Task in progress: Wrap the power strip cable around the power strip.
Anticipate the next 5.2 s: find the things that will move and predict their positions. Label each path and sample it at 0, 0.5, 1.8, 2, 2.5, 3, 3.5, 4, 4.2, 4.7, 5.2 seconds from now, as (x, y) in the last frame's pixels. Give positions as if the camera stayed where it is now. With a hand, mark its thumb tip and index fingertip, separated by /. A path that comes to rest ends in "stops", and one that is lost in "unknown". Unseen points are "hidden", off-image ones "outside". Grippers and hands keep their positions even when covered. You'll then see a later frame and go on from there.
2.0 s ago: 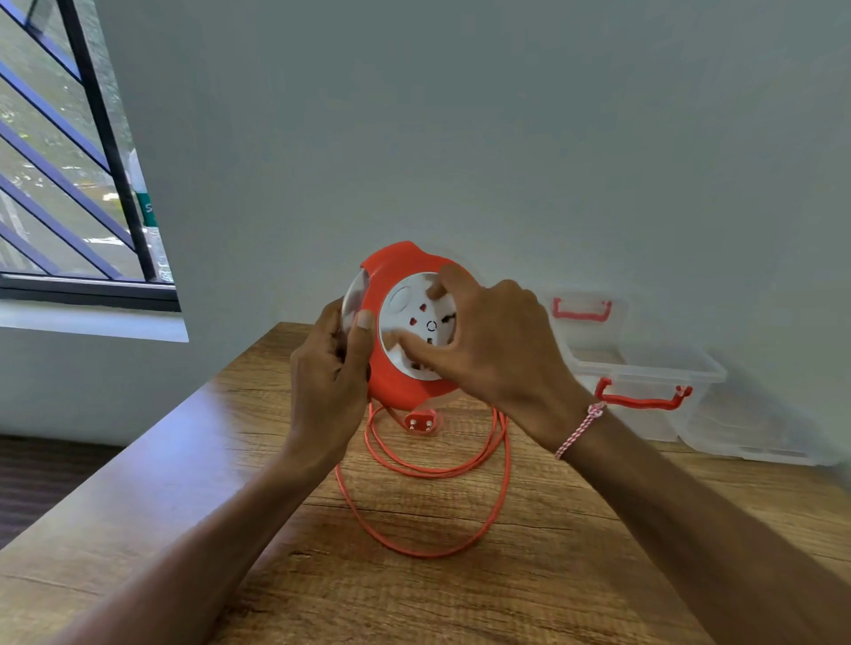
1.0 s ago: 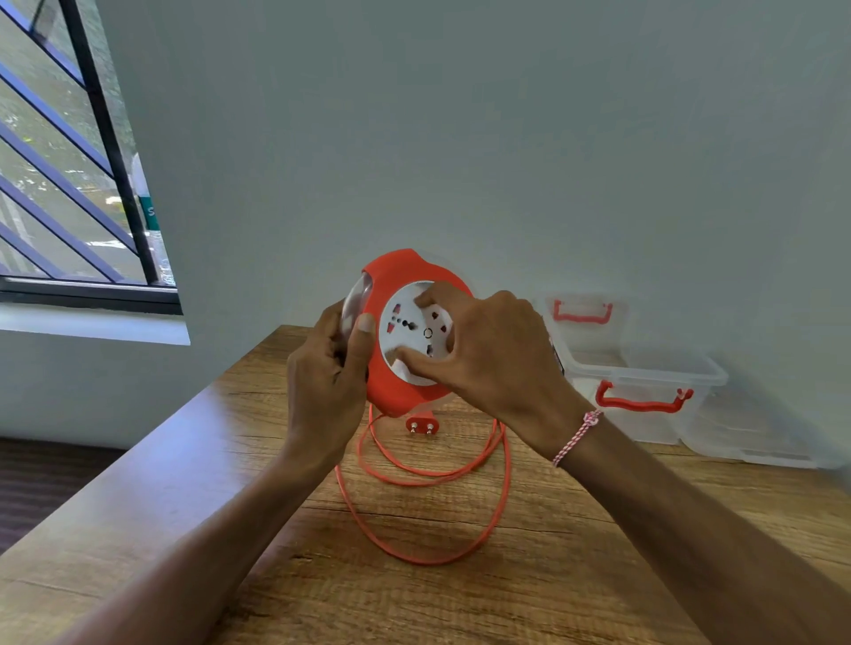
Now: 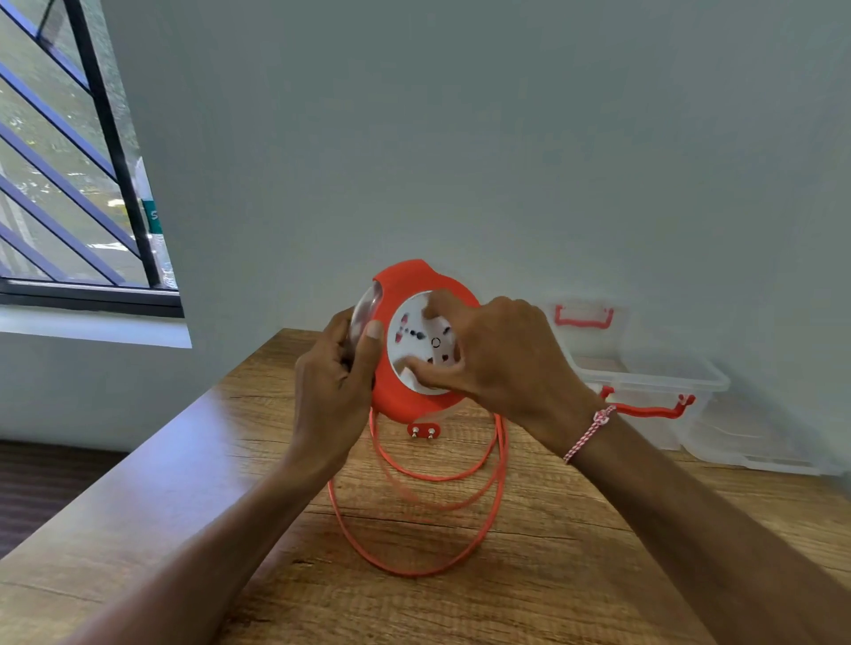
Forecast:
red and white round power strip reel: (423, 342) (411, 330) (422, 338) (422, 335) (413, 330) (422, 338) (425, 337) (420, 340) (425, 341) (398, 326) (383, 317)
left hand: (373, 319)/(382, 302) (357, 313)/(366, 301) (368, 315)/(374, 302) (368, 315)/(377, 301) (361, 312)/(372, 306) (371, 317)/(380, 306) (376, 317)/(381, 299) (370, 320)/(381, 308) (373, 319)/(383, 308) (340, 308)/(354, 314) (320, 305)/(331, 304)
right hand: (401, 357)/(431, 307) (416, 351)/(418, 296) (432, 366)/(397, 318) (408, 358)/(425, 298) (435, 354)/(405, 302) (425, 369)/(408, 311) (411, 320)/(455, 304) (425, 370)/(405, 309) (403, 363)/(428, 302) (353, 486)/(350, 447) (469, 491)/(465, 467)

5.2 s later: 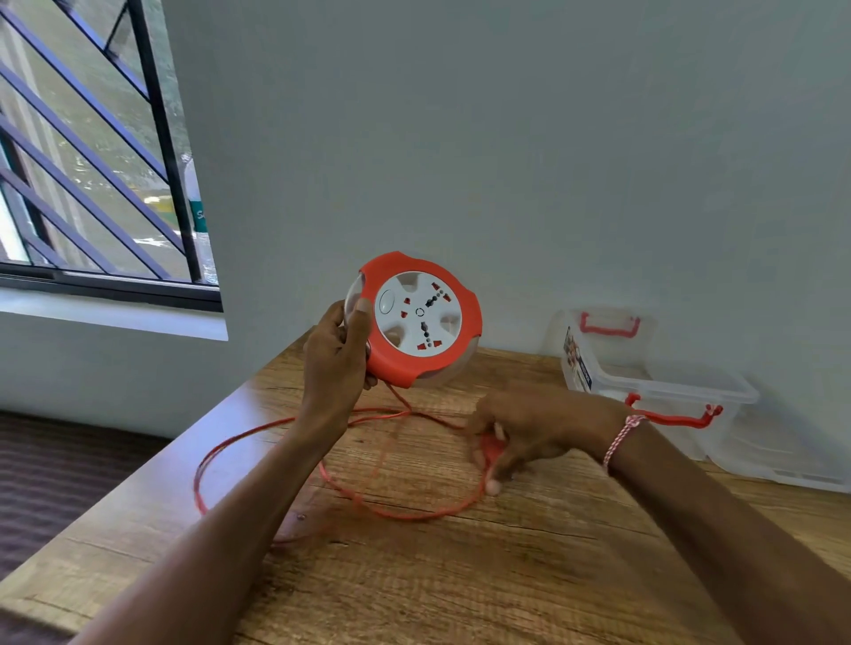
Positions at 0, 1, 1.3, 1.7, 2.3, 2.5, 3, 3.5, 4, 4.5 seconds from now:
red and white round power strip reel: (416, 318) (442, 326) (445, 322) (452, 325) (437, 317) (442, 322) (457, 331) (442, 324) (459, 335) (443, 326)
left hand: (359, 304)/(367, 304) (401, 311)/(391, 290) (404, 313)/(389, 285) (408, 320)/(394, 284) (393, 309)/(385, 291) (398, 313)/(391, 291) (416, 325)/(404, 292) (403, 317)/(390, 289) (417, 328)/(404, 296) (404, 317)/(395, 291)
right hand: (494, 487)/(491, 464) (454, 347)/(453, 293) (432, 346)/(454, 290) (434, 323)/(474, 290) (443, 343)/(451, 294) (443, 347)/(450, 287) (450, 307)/(486, 310) (452, 351)/(448, 297) (448, 314)/(481, 312) (447, 356)/(451, 301)

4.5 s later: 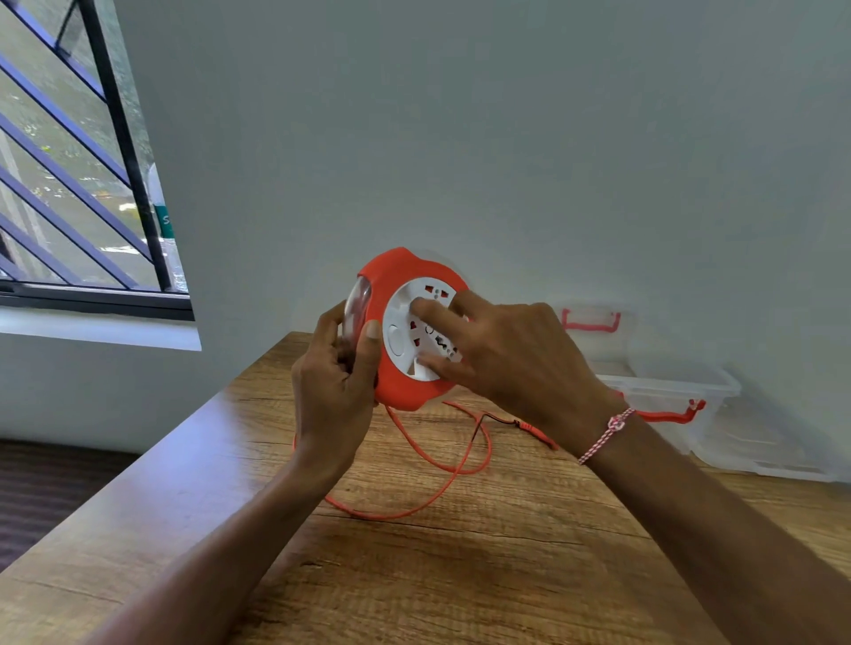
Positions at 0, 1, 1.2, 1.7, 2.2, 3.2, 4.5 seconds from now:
right hand: (422, 360)/(425, 302) (426, 359)/(411, 306) (427, 366)/(417, 305) (422, 312)/(459, 312) (426, 369)/(421, 306) (423, 369)/(421, 301) (438, 368)/(407, 309)

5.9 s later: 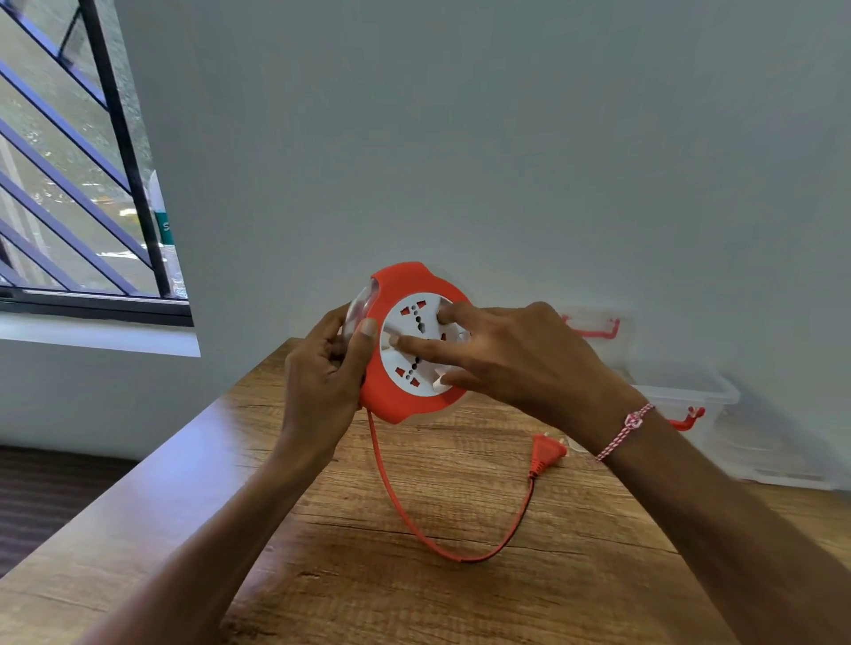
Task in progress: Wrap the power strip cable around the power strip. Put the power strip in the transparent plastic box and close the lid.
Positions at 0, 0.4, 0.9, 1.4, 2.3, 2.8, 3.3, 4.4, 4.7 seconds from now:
red and white round power strip reel: (416, 342) (420, 352) (421, 344) (416, 340) (427, 348) (431, 347) (412, 330) (432, 308) (483, 159)
left hand: (368, 324)/(369, 299) (377, 324)/(378, 300) (372, 327)/(372, 299) (364, 325)/(368, 298) (377, 331)/(370, 296) (379, 339)/(375, 313) (349, 328)/(366, 322) (375, 304)/(389, 304) (415, 177)/(434, 173)
right hand: (443, 381)/(400, 323) (428, 388)/(416, 325) (405, 340)/(448, 308) (453, 376)/(408, 320) (403, 343)/(451, 310) (417, 324)/(458, 318) (468, 283)/(486, 287) (461, 340)/(447, 332) (529, 220)/(479, 249)

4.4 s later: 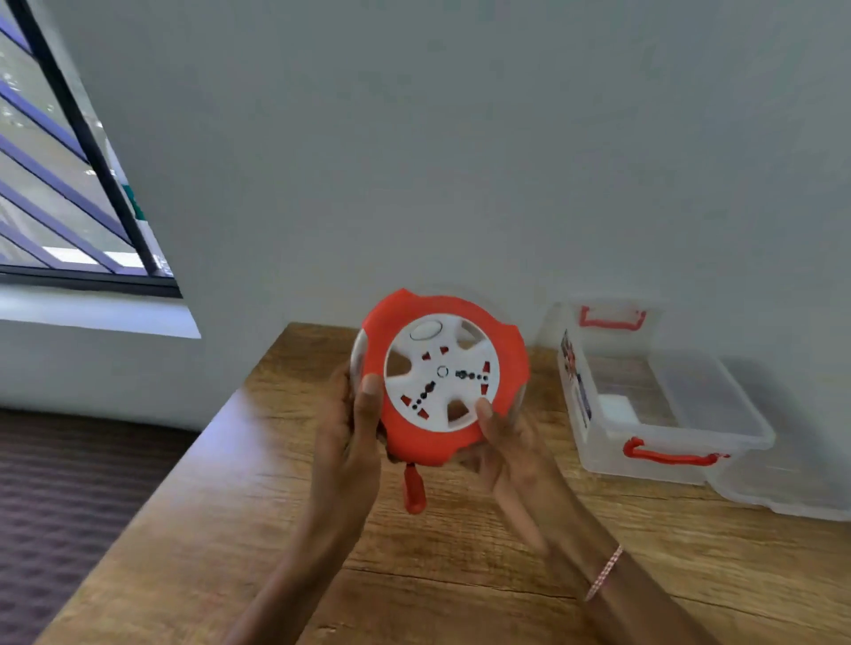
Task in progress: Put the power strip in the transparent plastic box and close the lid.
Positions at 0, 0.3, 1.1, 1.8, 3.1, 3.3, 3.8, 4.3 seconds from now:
red and white round power strip reel: (440, 376) (494, 277) (679, 272) (712, 317) (460, 404) (459, 393) stops
transparent plastic box with red handles: (652, 396) (652, 396) (652, 396) (594, 386) (460, 396) (460, 401) (464, 385) (464, 385)
transparent plastic lid: (791, 459) (791, 459) (791, 459) (791, 459) (791, 459) (791, 459) (791, 459) (736, 435)
left hand: (374, 370)/(391, 351) (417, 239)/(441, 221) (547, 231)/(573, 258) (523, 336)/(529, 326) (370, 428)/(371, 426) (366, 411)/(348, 420) (562, 425)/(575, 414) (665, 479)/(654, 511)
right hand: (473, 401)/(457, 368) (562, 290)/(496, 299) (722, 267)/(694, 298) (723, 323)/(735, 328) (510, 400)/(514, 398) (512, 376)/(523, 380) (771, 473)/(767, 477) (814, 505)/(811, 508)

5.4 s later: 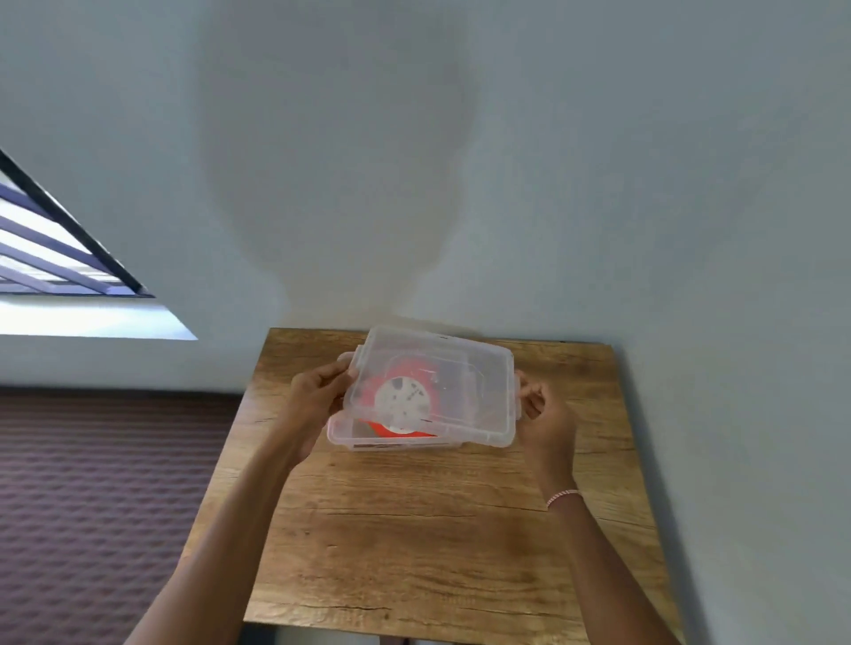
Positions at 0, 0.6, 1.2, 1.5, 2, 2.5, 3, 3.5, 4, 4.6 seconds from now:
red and white round power strip reel: (403, 400) (403, 400) (403, 400) (403, 400) (403, 400) (403, 400) (403, 400) (403, 400) (403, 400) (413, 356)
transparent plastic box with red handles: (406, 407) (406, 407) (406, 407) (406, 407) (406, 407) (406, 407) (401, 404) (399, 405) (398, 402) (415, 353)
transparent plastic lid: (432, 386) (401, 392) (402, 398) (403, 397) (403, 397) (402, 398) (403, 400) (401, 401) (400, 399) (416, 347)
left hand: (347, 372)/(361, 369) (330, 399)/(337, 394) (332, 406)/(334, 395) (354, 414)/(329, 376) (370, 421)/(331, 374) (340, 410)/(349, 409) (340, 414)/(322, 384) (335, 410)/(317, 378) (365, 432)/(334, 391) (405, 421)/(377, 368)
right hand: (498, 404)/(510, 389) (461, 398)/(474, 365) (467, 401)/(474, 369) (455, 410)/(466, 370) (437, 414)/(471, 371) (457, 407)/(463, 404) (465, 410)/(477, 382) (470, 409)/(475, 380) (434, 427)/(456, 388) (421, 415)/(447, 367)

